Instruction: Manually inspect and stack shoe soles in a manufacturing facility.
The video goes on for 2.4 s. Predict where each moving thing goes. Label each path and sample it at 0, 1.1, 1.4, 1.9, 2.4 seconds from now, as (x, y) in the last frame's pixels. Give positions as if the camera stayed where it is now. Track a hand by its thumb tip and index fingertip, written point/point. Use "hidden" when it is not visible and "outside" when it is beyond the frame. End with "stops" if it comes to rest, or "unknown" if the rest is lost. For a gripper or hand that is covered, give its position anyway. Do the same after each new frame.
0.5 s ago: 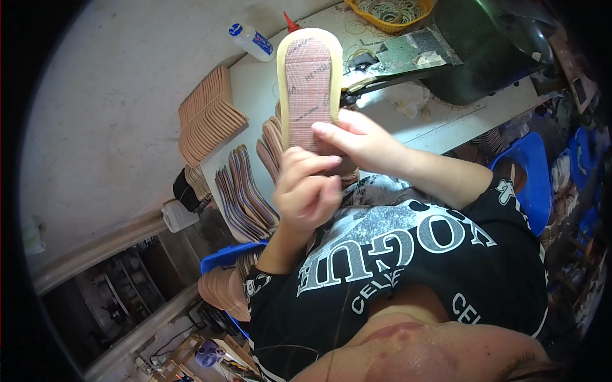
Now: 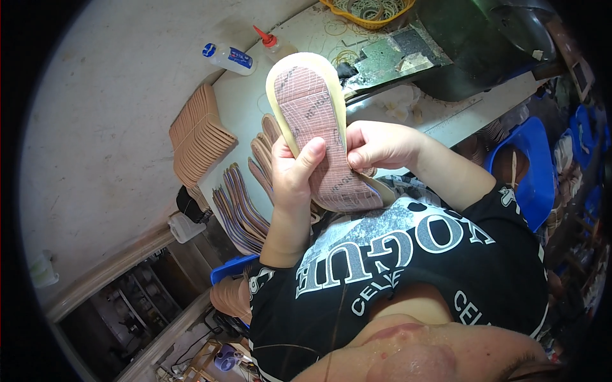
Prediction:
pink insole with yellow edging: (320, 134) (319, 105) (311, 111) (303, 115) (298, 129)
left hand: (309, 143)/(314, 122) (306, 69)/(295, 70) (291, 68)/(270, 77) (318, 107)/(305, 94) (315, 96)/(297, 112)
right hand: (346, 150)/(332, 165) (354, 138)/(341, 140) (340, 143)/(332, 154) (335, 111)/(321, 130) (333, 92)/(325, 114)

